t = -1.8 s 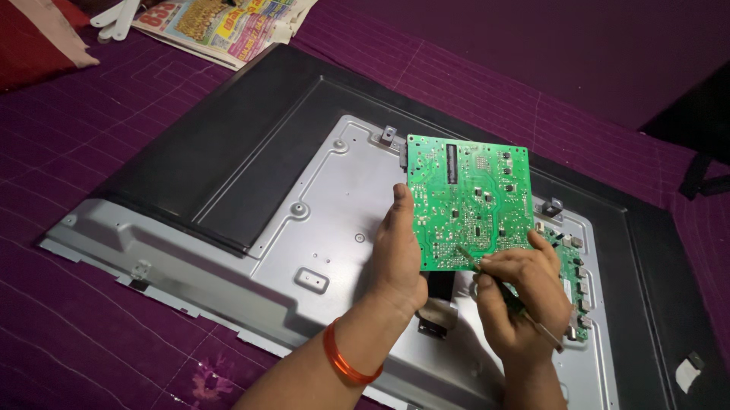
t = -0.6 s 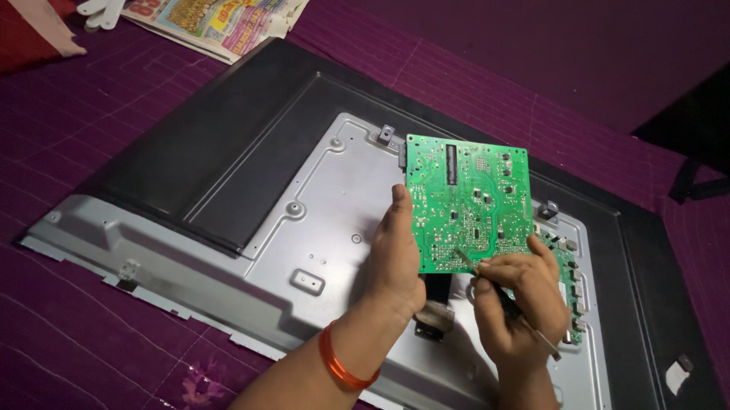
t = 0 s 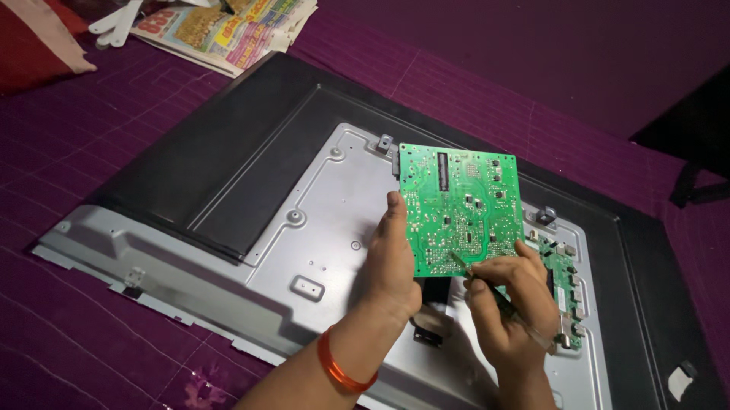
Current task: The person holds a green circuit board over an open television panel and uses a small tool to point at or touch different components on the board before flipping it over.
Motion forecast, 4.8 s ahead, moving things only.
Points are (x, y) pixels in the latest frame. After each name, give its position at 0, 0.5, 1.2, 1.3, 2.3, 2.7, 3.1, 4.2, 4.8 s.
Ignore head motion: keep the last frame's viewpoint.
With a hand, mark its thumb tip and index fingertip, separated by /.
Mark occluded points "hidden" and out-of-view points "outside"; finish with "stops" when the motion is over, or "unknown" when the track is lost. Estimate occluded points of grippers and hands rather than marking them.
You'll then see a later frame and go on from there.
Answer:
green-handled metal pry tool: (502, 303) (487, 311) (496, 303) (496, 305) (501, 302) (494, 313) (493, 314) (504, 309) (501, 306)
left hand: (388, 196)/(421, 192) (390, 199)/(412, 199) (391, 199)/(420, 194) (389, 198)/(422, 194) (388, 199)/(414, 194) (390, 199)/(423, 192) (390, 199)/(408, 201) (390, 198)/(420, 193) (389, 199)/(419, 193)
right hand: (476, 279)/(477, 275) (458, 290)/(459, 284) (471, 280)/(472, 275) (472, 284)/(471, 274) (477, 280)/(477, 275) (466, 290)/(466, 283) (459, 289)/(462, 283) (473, 279)/(477, 276) (470, 277)/(474, 274)

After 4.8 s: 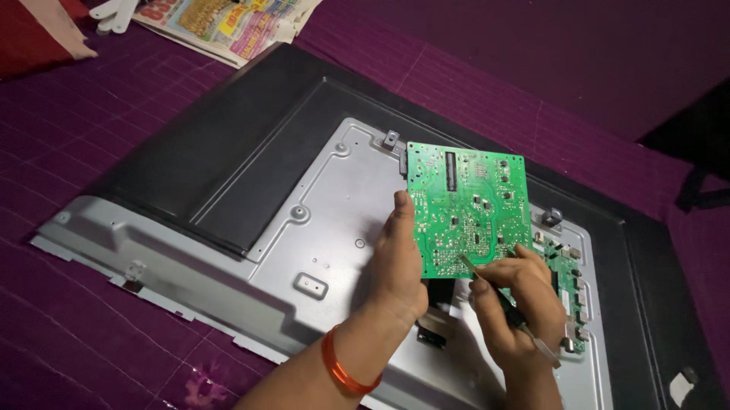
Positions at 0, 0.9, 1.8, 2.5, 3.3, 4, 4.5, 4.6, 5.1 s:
green-handled metal pry tool: (509, 310) (498, 326) (511, 316) (507, 325) (504, 318) (506, 318) (502, 324) (503, 326) (501, 320)
right hand: (478, 280)/(482, 276) (463, 293)/(466, 290) (479, 281)/(481, 275) (473, 292)/(476, 290) (474, 284)/(476, 278) (474, 284)/(475, 279) (470, 288)/(469, 286) stops

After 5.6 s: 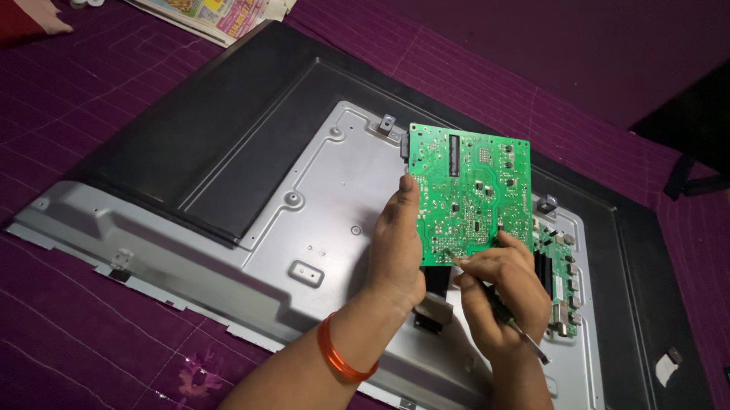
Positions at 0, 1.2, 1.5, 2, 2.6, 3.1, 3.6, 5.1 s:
green-handled metal pry tool: (497, 306) (497, 305) (505, 305) (501, 302) (499, 303) (505, 304) (500, 303) (506, 294)
right hand: (468, 275)/(463, 267) (466, 270)/(468, 266) (478, 270)/(477, 263) (469, 267)/(470, 263) (470, 271)/(467, 264) (473, 270)/(476, 264) (467, 270)/(469, 264) (474, 262)/(479, 249)

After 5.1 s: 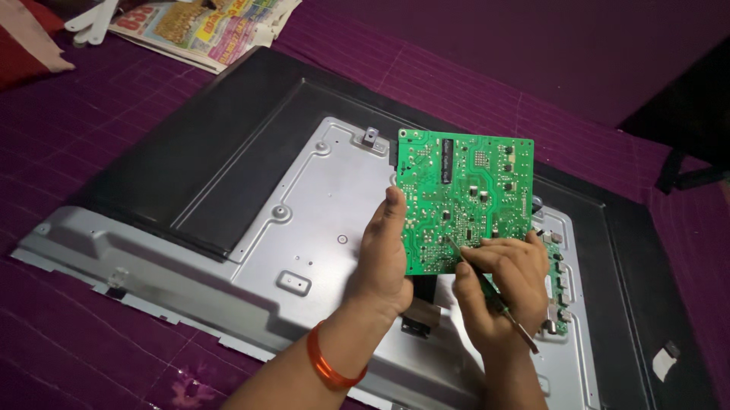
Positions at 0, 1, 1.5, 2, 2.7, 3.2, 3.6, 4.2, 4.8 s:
green circuit board with black strip: (465, 204) (471, 210) (471, 211) (475, 214) (476, 213) (478, 214) (481, 215) (468, 210) (462, 210)
green-handled metal pry tool: (493, 295) (494, 289) (502, 287) (495, 286) (496, 286) (495, 287) (499, 289) (504, 286) (508, 290)
left hand: (385, 191)/(423, 182) (398, 196)/(433, 187) (397, 195)/(435, 187) (408, 200)/(438, 192) (411, 200)/(441, 196) (403, 197)/(442, 191) (406, 198)/(449, 194) (389, 194)/(420, 186) (385, 194)/(423, 180)
right hand: (460, 266)/(464, 252) (464, 257)/(470, 247) (477, 255)/(480, 247) (467, 257)/(471, 245) (470, 256)/(472, 245) (467, 257)/(470, 246) (469, 259)/(471, 249) (477, 252)/(478, 246) (480, 254)/(479, 253)

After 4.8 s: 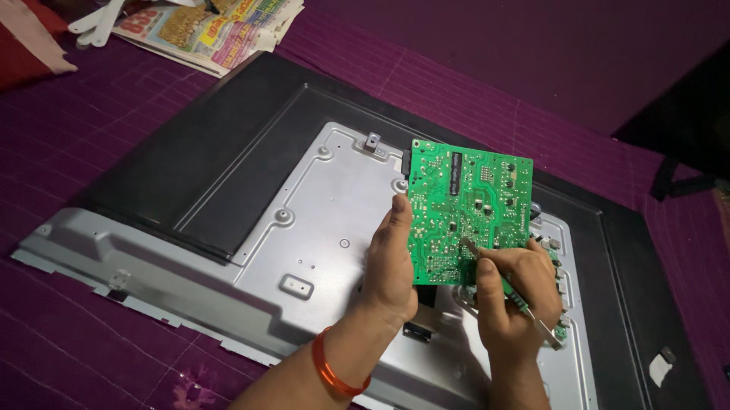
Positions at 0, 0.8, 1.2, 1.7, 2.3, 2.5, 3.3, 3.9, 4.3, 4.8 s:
left hand: (393, 198)/(430, 185) (390, 196)/(421, 182) (389, 195)/(423, 178) (389, 190)/(419, 176) (386, 193)/(426, 182) (385, 193)/(424, 183) (385, 193)/(422, 187) (386, 193)/(418, 186) (384, 192)/(421, 184) (387, 193)/(411, 188)
right hand: (486, 259)/(486, 258) (492, 262)/(484, 267) (484, 262)/(483, 270) (474, 263)/(476, 267) (483, 261)/(484, 257) (477, 264)/(477, 258) (472, 261)/(476, 255) (477, 260)/(479, 254) (469, 259)/(472, 255) (471, 262)/(473, 256)

